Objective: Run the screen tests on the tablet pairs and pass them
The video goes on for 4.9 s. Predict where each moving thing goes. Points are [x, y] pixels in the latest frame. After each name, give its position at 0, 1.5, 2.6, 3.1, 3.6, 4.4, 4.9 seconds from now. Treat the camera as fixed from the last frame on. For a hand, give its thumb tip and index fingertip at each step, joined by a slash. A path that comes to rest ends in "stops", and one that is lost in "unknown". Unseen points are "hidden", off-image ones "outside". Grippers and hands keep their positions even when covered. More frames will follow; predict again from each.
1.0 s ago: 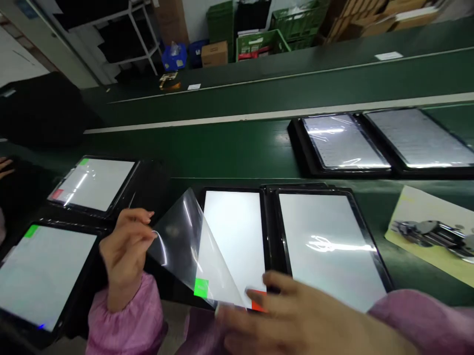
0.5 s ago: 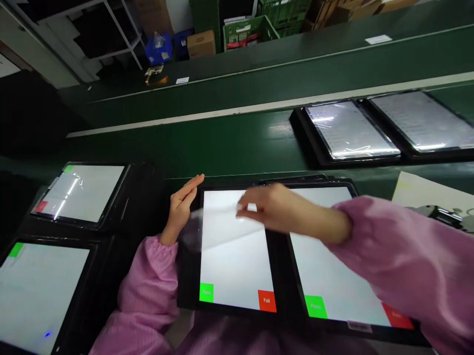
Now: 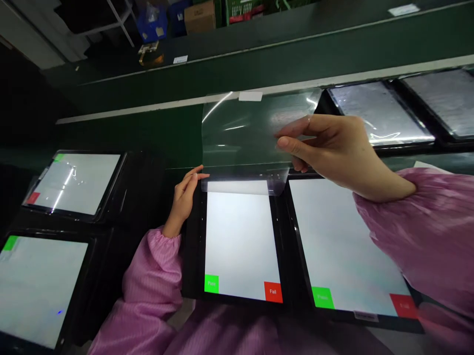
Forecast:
black tray with two tablets: [289, 245] [286, 244] [291, 245] [284, 242] [282, 237] [282, 240] [296, 255]
clear protective screen film: [252, 138] [244, 244] stops
left hand: [197, 172]/[209, 176] [188, 263]/[181, 231] [195, 174]/[199, 171] [206, 181]/[207, 179] [201, 178]/[204, 178] [206, 178]/[200, 172] [203, 268]/[184, 233]
right hand: [277, 141]/[277, 142] [401, 331]/[359, 300] [393, 154]/[353, 172] [379, 157]/[356, 174] [368, 157]/[347, 165] [380, 161]/[361, 165] [385, 312]/[362, 299]

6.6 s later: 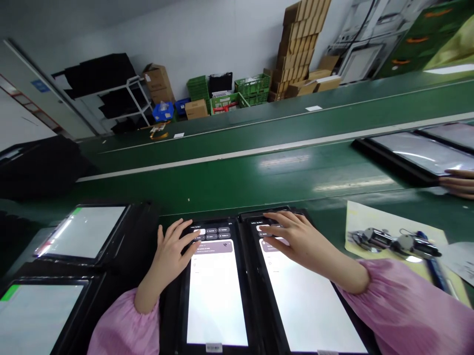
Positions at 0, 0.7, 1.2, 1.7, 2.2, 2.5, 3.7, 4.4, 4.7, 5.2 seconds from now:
black tray with two tablets: [248, 286] [250, 285] [255, 283] [253, 285] [257, 290] [257, 292] [241, 186] [251, 173] stops
left hand: [196, 241]/[201, 234] [176, 219]/[179, 212] [192, 233]/[184, 213] [193, 238]/[183, 213] [191, 237]/[182, 212] [189, 233]/[183, 212] [191, 214]/[182, 204] unknown
right hand: [266, 235]/[260, 231] [309, 209]/[302, 198] [306, 223]/[304, 201] [305, 229]/[305, 201] [307, 227]/[306, 200] [305, 228]/[305, 200] [290, 200]/[289, 192] [282, 210]/[278, 210] [284, 213]/[280, 213] [297, 222]/[293, 213]

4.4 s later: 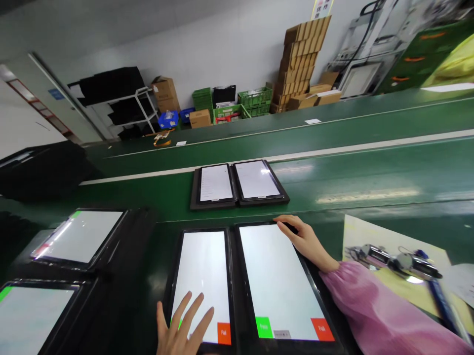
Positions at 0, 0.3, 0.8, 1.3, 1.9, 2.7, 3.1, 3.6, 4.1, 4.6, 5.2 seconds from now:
clear protective screen film: [280, 280] [280, 280] [279, 283] [279, 285] [268, 242] [261, 228] [258, 222] [278, 277] [288, 341] outside [275, 278]
clear protective screen film: [202, 285] [202, 285] [202, 285] [202, 285] [202, 285] [202, 285] [202, 285] [202, 285] [202, 285] [202, 285] [200, 257]
right hand: [276, 221]/[273, 221] [278, 224]/[274, 225] [290, 234]/[288, 225] [305, 242]/[305, 227] outside/[338, 343] [347, 345]/[349, 342] [299, 265]/[302, 248] [276, 252]/[286, 272] unknown

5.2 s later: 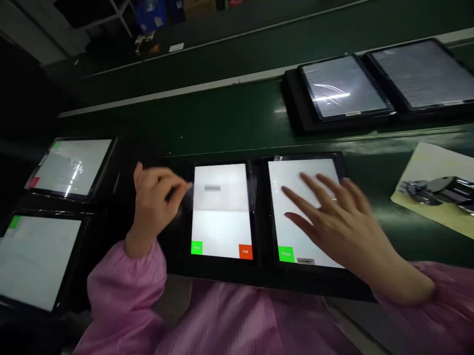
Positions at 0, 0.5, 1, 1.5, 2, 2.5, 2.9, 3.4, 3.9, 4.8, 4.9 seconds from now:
clear protective screen film: [220, 192] [200, 160] [194, 162] [204, 179] [197, 238] [205, 292] [207, 301] [224, 217] stops
left hand: [184, 185]/[183, 189] [153, 149]/[152, 157] [143, 166]/[143, 170] [141, 205]/[143, 207] [201, 279]/[206, 266] [209, 304]/[215, 302] [202, 292]/[209, 289] [189, 227]/[193, 212] [185, 234]/[190, 222] [182, 151]/[188, 153] [192, 153]/[197, 158]
right hand: [292, 211]/[284, 185] [284, 167]/[278, 153] [235, 219]/[256, 223] [235, 172]/[241, 154] [210, 266]/[211, 260] [261, 347]/[239, 335] [266, 337]/[244, 316] [290, 227]/[273, 217] [318, 251]/[307, 238] [356, 131]/[325, 140] [379, 134]/[335, 148]

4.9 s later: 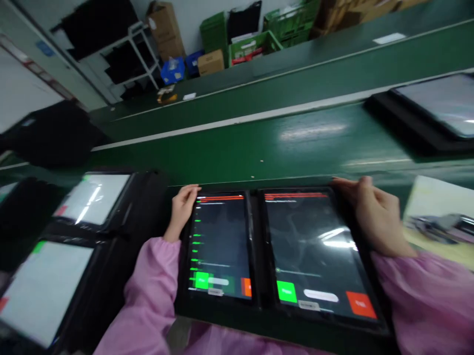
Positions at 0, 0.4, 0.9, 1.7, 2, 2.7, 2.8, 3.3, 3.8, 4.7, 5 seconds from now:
left hand: [192, 184]/[198, 187] [193, 187]/[198, 192] [199, 191]/[203, 194] [193, 189]/[196, 196] [189, 189]/[195, 195] [186, 275]/[182, 259] [190, 277]/[184, 258] [178, 264]/[170, 246] [204, 208]/[207, 199] [204, 209]/[208, 201] [188, 213]/[187, 204]
right hand: [356, 172]/[325, 181] [344, 177]/[322, 187] [334, 178]/[322, 186] [336, 176]/[320, 186] [336, 176]/[324, 188] [314, 326]/[295, 301] [306, 325]/[290, 300] [309, 324]/[296, 302] [273, 207]/[269, 196] [278, 206]/[271, 204] [338, 188]/[331, 172]

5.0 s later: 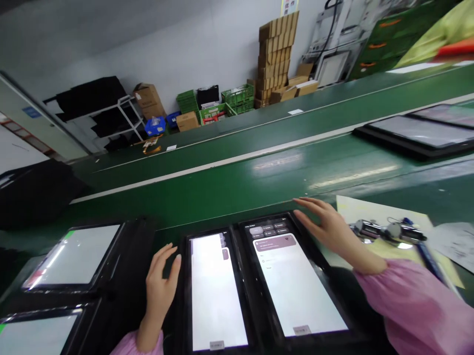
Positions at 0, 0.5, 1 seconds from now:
left hand: [179, 255]/[178, 246] [191, 237]/[186, 226] [198, 249]/[189, 228]
right hand: [290, 215]/[285, 203] [295, 218]/[291, 202] [294, 232]/[291, 203]

